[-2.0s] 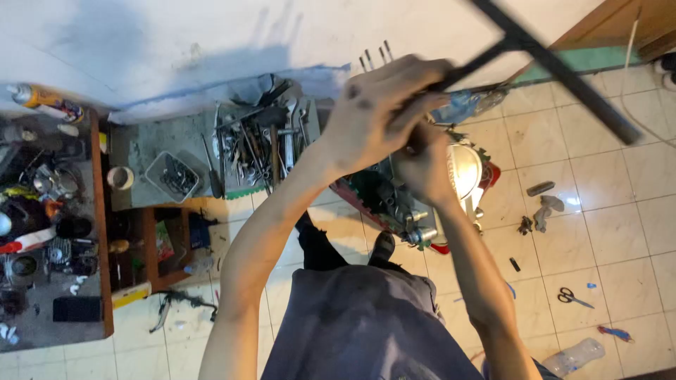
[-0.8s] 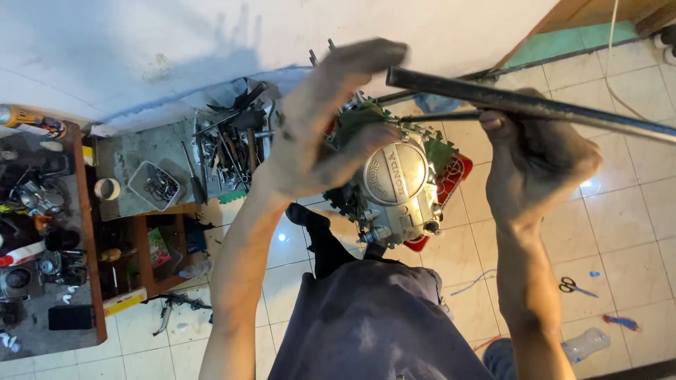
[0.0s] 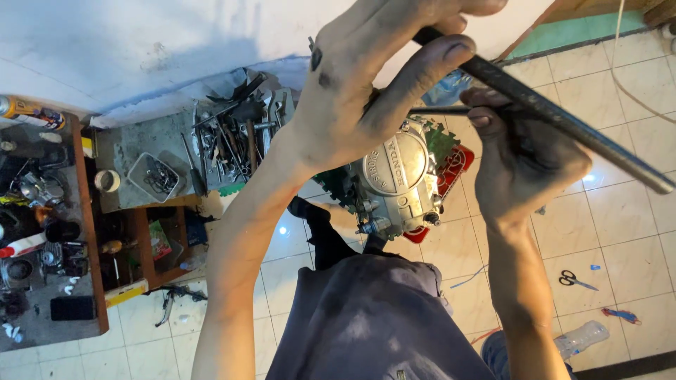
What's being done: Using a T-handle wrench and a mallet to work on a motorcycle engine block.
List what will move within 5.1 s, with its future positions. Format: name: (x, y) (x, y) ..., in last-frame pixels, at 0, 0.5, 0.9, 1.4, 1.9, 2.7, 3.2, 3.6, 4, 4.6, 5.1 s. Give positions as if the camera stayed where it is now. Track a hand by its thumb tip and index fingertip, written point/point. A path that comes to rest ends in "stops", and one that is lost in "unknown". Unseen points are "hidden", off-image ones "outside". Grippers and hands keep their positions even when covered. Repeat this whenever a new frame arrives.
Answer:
black T-handle wrench: (523, 100) (523, 92) (513, 98) (505, 114) (510, 122) (516, 119) (478, 136) (496, 152) (499, 143) (515, 102) (504, 114)
Honda motorcycle engine block: (391, 171) (391, 171) (391, 171) (391, 171) (391, 171) (391, 171) (390, 174) (391, 178) (390, 178) (366, 191) (366, 191)
left hand: (461, 55)/(482, 13) (489, 55)/(477, 20) (448, 52)/(455, 18) (471, 105)/(469, 58) (467, 104)/(479, 73) (308, 80)/(267, 35) (335, 91)/(288, 101) (327, 92)/(298, 92) (325, 94)/(302, 93) (449, 141)/(456, 101) (459, 152)/(452, 133)
right hand: (490, 101)/(489, 97) (485, 105)/(498, 96) (487, 107)/(496, 96) (495, 125)/(528, 136) (505, 139)/(543, 152) (534, 141)/(563, 166) (490, 135)/(529, 167) (511, 160)/(531, 163) (525, 150)/(548, 170) (538, 128)/(548, 128) (480, 107)/(512, 120)

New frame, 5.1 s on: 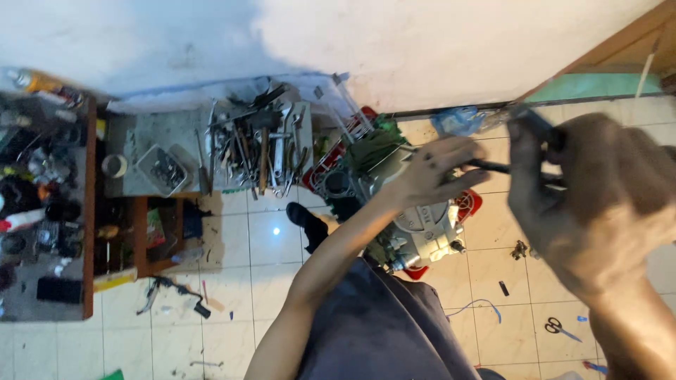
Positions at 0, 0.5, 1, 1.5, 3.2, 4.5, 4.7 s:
black T-handle wrench: (544, 153) (536, 170) (603, 132) (590, 116) (546, 213) (515, 164) (520, 161)
Honda motorcycle engine block: (407, 206) (407, 206) (407, 206) (407, 206) (407, 206) (402, 189) (400, 191)
left hand: (488, 181)/(482, 161) (530, 181)/(578, 134) (540, 108)/(516, 60) (536, 98)/(551, 51) (528, 230)/(498, 189) (358, 128)/(315, 115) (356, 127)/(319, 118)
right hand: (531, 145)/(560, 162) (520, 154)/(560, 140) (611, 165)/(602, 146) (630, 140)/(608, 138) (568, 196)/(536, 200) (542, 158)/(556, 143) (541, 147)/(556, 130)

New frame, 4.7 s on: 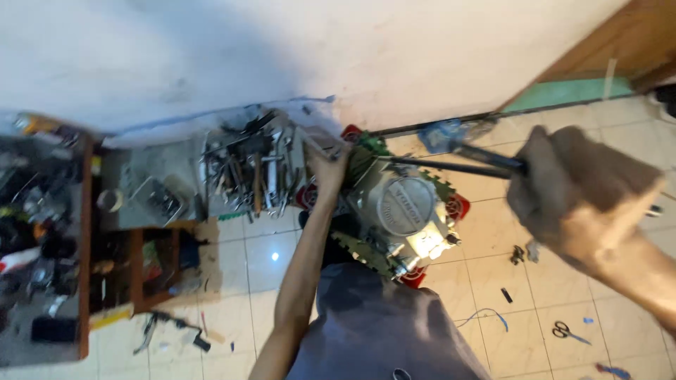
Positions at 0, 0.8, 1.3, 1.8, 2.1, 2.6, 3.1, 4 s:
black T-handle wrench: (502, 169) (529, 201) (507, 219) (519, 220) (518, 216) (525, 157) (539, 164) (558, 165)
Honda motorcycle engine block: (396, 203) (427, 219) (499, 256) (499, 256) (499, 256) (499, 256) (407, 199) (405, 202)
left hand: (348, 144)/(312, 137) (493, 239)/(432, 223) (470, 228)/(393, 225) (479, 248)/(389, 250) (489, 242)/(403, 247) (423, 187)/(413, 159) (381, 165)/(390, 147) (393, 159)/(398, 150)
right hand: (520, 154)/(531, 138) (546, 206)/(552, 197) (523, 219)/(535, 201) (546, 217)/(548, 195) (558, 201)/(545, 181) (557, 144)/(571, 145) (555, 142)/(579, 163) (594, 140)/(592, 159)

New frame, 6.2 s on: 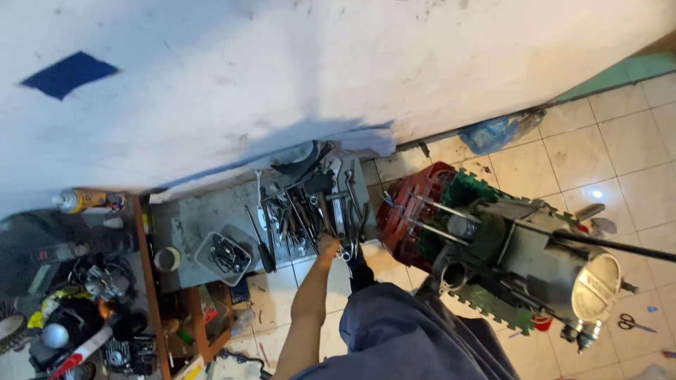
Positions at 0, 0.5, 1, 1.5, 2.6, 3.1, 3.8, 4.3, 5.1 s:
rubber mallet with wooden handle: (322, 201) (299, 199) (396, 133) outside outside outside outside outside outside
left hand: (339, 227)/(325, 225) (321, 223)/(321, 229) (454, 267)/(440, 246) outside outside outside outside outside outside

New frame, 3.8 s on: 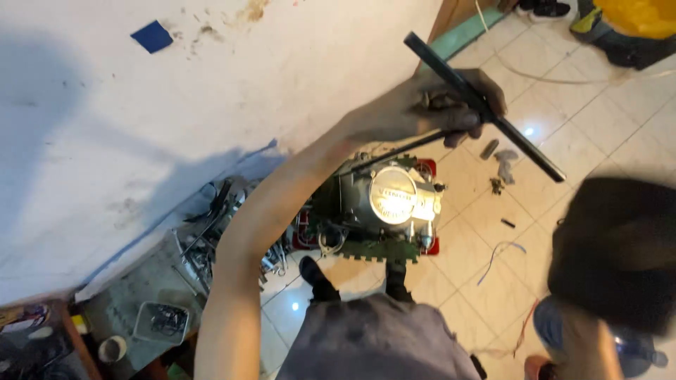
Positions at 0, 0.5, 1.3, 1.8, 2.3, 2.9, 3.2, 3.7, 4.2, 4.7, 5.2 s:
black T-handle wrench: (470, 111) (485, 97) (490, 96) (492, 79) (488, 63) (467, 107) (486, 85) (492, 108) (494, 107) (502, 110) (525, 111)
rubber mallet with wooden handle: (615, 259) (630, 144) (533, 211) (436, 326) (605, 258) (518, 273) (585, 177) (619, 201) (535, 329) (552, 327) (627, 379)
left hand: (479, 112)/(498, 108) (478, 99)/(456, 63) (464, 64)/(481, 31) (472, 59)/(473, 28) (475, 74)/(451, 30) (456, 88)/(427, 74) (453, 85)/(447, 52) (478, 94)/(444, 66) (470, 95)/(428, 69) (454, 89)/(446, 74) (473, 83)/(458, 67)
right hand: (559, 222)/(563, 221) (545, 157)/(548, 144) (529, 234)/(542, 244) (509, 261)/(521, 269) (599, 277)/(608, 281) (579, 235)/(593, 249) (612, 208)/(618, 214) (603, 212)/(618, 216) (514, 249)/(524, 257) (505, 190)/(501, 202) (508, 220)/(515, 222)

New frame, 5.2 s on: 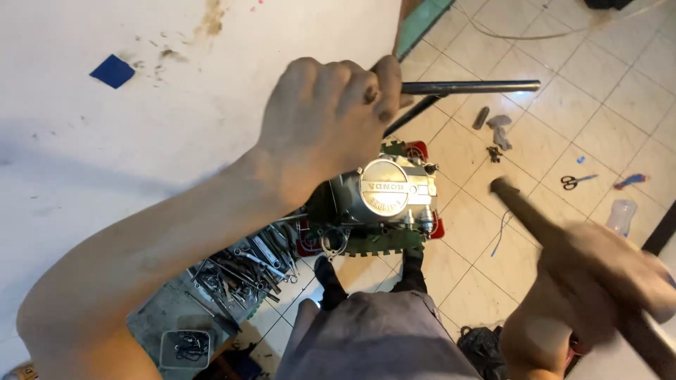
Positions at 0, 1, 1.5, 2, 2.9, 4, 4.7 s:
black T-handle wrench: (435, 93) (417, 87) (440, 81) (426, 73) (446, 111) (398, 176) (421, 184)
rubber mallet with wooden handle: (623, 317) (523, 43) (464, 47) (412, 51) (514, 163) (545, 223) (555, 247)
left hand: (379, 80)/(362, 68) (383, 99)/(356, 86) (400, 139)/(388, 155) (484, 154)/(467, 130) (464, 136)/(483, 131) (417, 196)/(411, 207) (431, 212)/(437, 218)
right hand: (476, 191)/(484, 192) (497, 32)/(507, 47) (485, 1)/(490, 9) (462, 89)/(458, 84) (570, 113)/(552, 129) (486, 217)/(498, 223) (478, 254)/(497, 250)

